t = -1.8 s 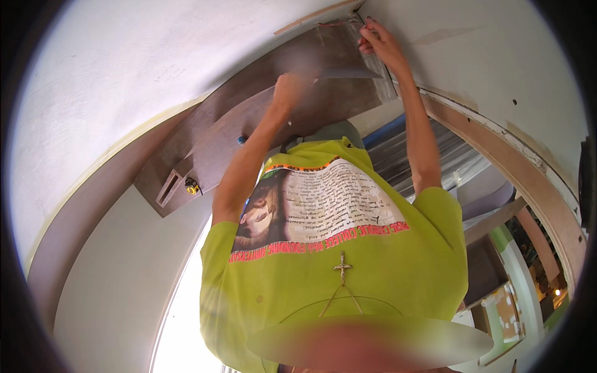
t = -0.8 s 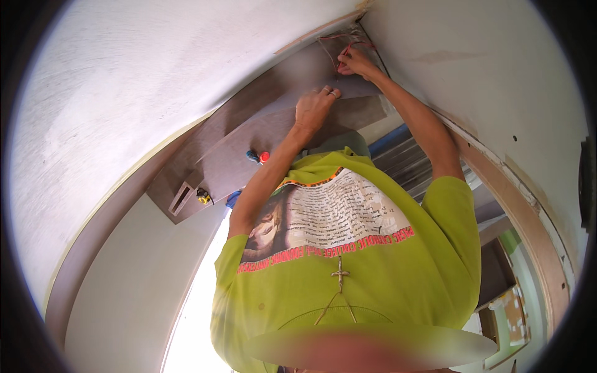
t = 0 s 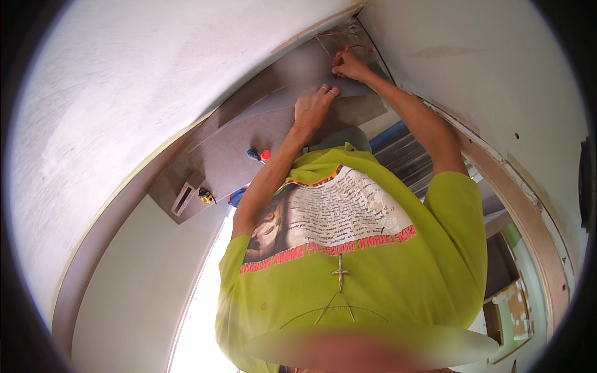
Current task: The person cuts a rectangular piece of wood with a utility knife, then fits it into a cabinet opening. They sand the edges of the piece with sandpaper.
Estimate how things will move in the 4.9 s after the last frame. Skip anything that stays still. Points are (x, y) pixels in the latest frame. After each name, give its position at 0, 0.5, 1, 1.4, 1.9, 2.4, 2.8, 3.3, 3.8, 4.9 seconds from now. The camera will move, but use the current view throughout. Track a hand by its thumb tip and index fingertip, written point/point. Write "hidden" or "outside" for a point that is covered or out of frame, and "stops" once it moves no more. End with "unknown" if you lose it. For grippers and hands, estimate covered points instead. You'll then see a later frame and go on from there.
wood-grain laminate sheet: (283, 99) (283, 101) (284, 100) (287, 107) (286, 104) (287, 101) (286, 98) (292, 110) (297, 109) (285, 94)
red electrical wire: (353, 47) (353, 50) (351, 58) (360, 55) (353, 52) (354, 60) (355, 61) (356, 57) (354, 52) (330, 57)
left hand: (327, 99)/(334, 93) (328, 100)/(335, 95) (330, 103)/(335, 97) (332, 113)/(337, 107) (331, 106)/(337, 100) (330, 102)/(336, 97) (329, 101)/(336, 95) (336, 116)/(340, 108) (335, 115)/(345, 114) (309, 85)/(322, 82)
right hand: (333, 71)/(336, 68) (336, 73)/(340, 66) (334, 76)/(334, 74) (338, 76)/(340, 71) (337, 76)/(339, 72) (336, 79)/(338, 74) (335, 81)/(341, 76) (336, 79)/(341, 81) (341, 77)/(346, 78) (348, 71)/(347, 62)

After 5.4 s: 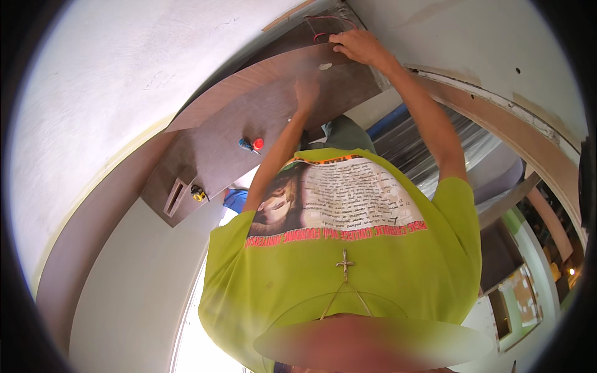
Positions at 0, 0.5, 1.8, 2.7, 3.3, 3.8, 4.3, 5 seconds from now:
wood-grain laminate sheet: (269, 72) (268, 74) (275, 87) (267, 92) (263, 89) (261, 76) (254, 61) (264, 49)
red electrical wire: (321, 34) (319, 31) (327, 72) (320, 73) (317, 94) (315, 75) stops
left hand: (317, 73)/(313, 73) (322, 65)/(322, 68) (321, 58)/(316, 45) (310, 52)/(306, 45) (310, 55)/(308, 45) (308, 41)/(306, 29) (299, 23)/(298, 15) (285, 78)/(270, 66)
right hand: (337, 48)/(336, 44) (336, 43)/(337, 39) (346, 64)/(343, 55) (323, 73)/(319, 69) (322, 126)/(325, 129) (316, 42)/(322, 39) (307, 22)/(321, 23) (320, 5)/(321, 3)

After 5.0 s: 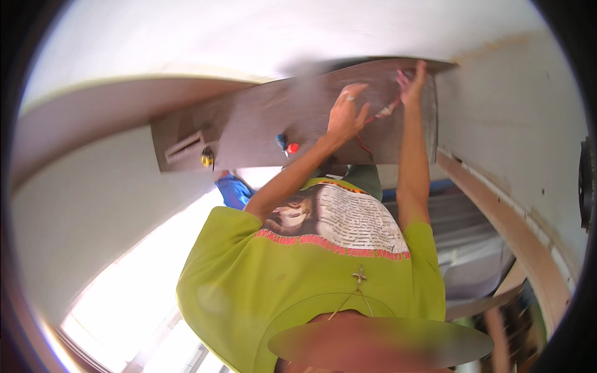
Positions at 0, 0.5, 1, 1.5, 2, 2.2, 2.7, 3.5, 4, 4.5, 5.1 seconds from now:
wood-grain laminate sheet: (359, 71) (344, 57) (354, 48) (360, 53) (359, 59) (353, 58) (341, 60) (324, 61) (333, 60) (349, 59) (343, 53)
left hand: (367, 106)/(363, 88) (294, 70)/(266, 81) (299, 61)/(272, 70) (294, 64)/(263, 73) (283, 69)/(264, 74) (280, 70)/(259, 75) (280, 69)/(266, 69) (310, 58)/(276, 68) (312, 58)/(282, 70) (295, 62)/(266, 74) (285, 64)/(261, 76)
right hand: (420, 65)/(418, 63) (441, 59)/(440, 57) (447, 56)/(473, 57) (459, 69)/(475, 59) (451, 64)/(458, 61) (449, 64)/(463, 61) (429, 65)/(429, 61) (323, 54)/(324, 43) (350, 62)/(354, 53) (407, 59)/(444, 66) (363, 53)/(381, 59)

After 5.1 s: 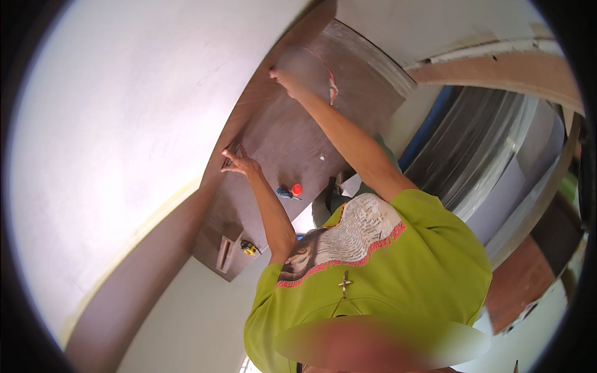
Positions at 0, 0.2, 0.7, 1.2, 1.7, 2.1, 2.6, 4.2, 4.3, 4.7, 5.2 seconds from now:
wood-grain laminate sheet: (256, 93) (253, 93) (257, 88) (260, 84) (255, 88) (252, 101) (253, 99) (251, 106) (251, 106) (247, 117) (266, 139)
left hand: (223, 151)/(223, 169) (223, 151)/(221, 170) (220, 151)/(220, 171) (220, 153)/(220, 170) (221, 153)/(221, 171) (224, 153)/(222, 171) (222, 154)/(221, 170) (255, 162)/(247, 157) (254, 163)/(246, 160) (237, 166)/(216, 164) (257, 178)/(256, 176)
right hand: (269, 76)/(289, 62) (269, 64)/(292, 53) (278, 38)/(299, 41) (302, 13)/(318, 23) (309, 16)/(322, 20) (308, 42)/(314, 30) (266, 74)/(286, 58) (276, 76)/(267, 60) (281, 75)/(270, 61) (276, 82)/(259, 76) (304, 111)/(303, 109)

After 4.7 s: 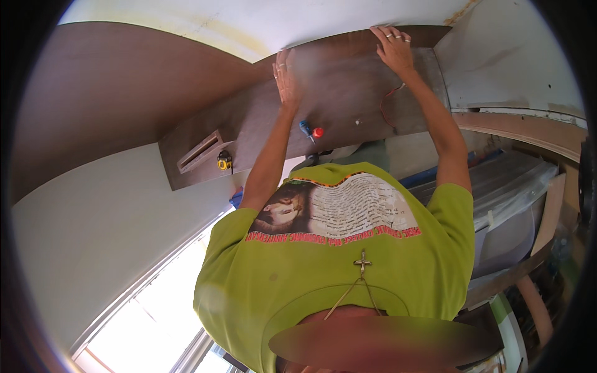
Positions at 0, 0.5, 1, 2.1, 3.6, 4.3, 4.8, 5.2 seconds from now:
wood-grain laminate sheet: (345, 45) (342, 70) (350, 62) (351, 81) (353, 84) (341, 133) (340, 138) (331, 88)
left hand: (302, 70)/(293, 52) (307, 92)/(306, 90) (311, 73)/(319, 68) (305, 104)/(310, 94) (372, 76)/(368, 73) (327, 127)/(326, 121) (328, 130)/(330, 113) (305, 90)/(303, 72)
right hand: (380, 44)/(375, 31) (384, 75)/(386, 73) (423, 54)/(424, 47) (420, 95)/(421, 91) (409, 113)/(410, 113) (407, 164)/(409, 162) (414, 183)/(413, 172) (399, 148)/(399, 143)

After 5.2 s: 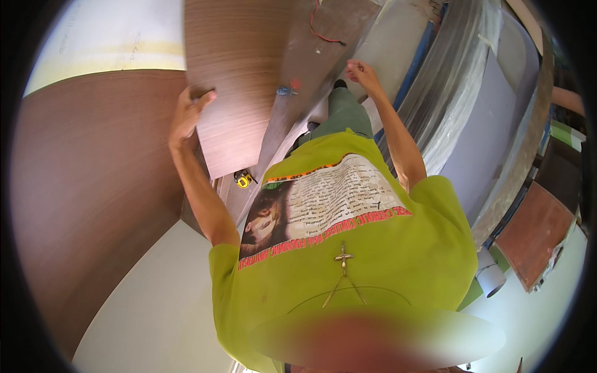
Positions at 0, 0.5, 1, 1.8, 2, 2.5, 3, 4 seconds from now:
wood-grain laminate sheet: (237, 75) (200, 101) (234, 61) (215, 83) (177, 45) (217, 70) (351, 262) (438, 343)
red electrical wire: (312, 23) (308, 21) (359, 19) (353, 31) (353, 31) (353, 31) hidden hidden
left hand: (218, 95)/(210, 86) (190, 133)/(183, 132) (211, 95)/(206, 89) (132, 51)/(125, 50) (120, 87)/(116, 74) (192, 108)/(216, 85) (421, 261)/(412, 269) outside
right hand: (349, 66)/(347, 63) (346, 61)/(348, 58) (378, 57)/(379, 58) (355, 114)/(358, 109) (341, 108)/(340, 101) (379, 172)/(384, 165) (348, 232)/(353, 226) (363, 296)/(366, 291)

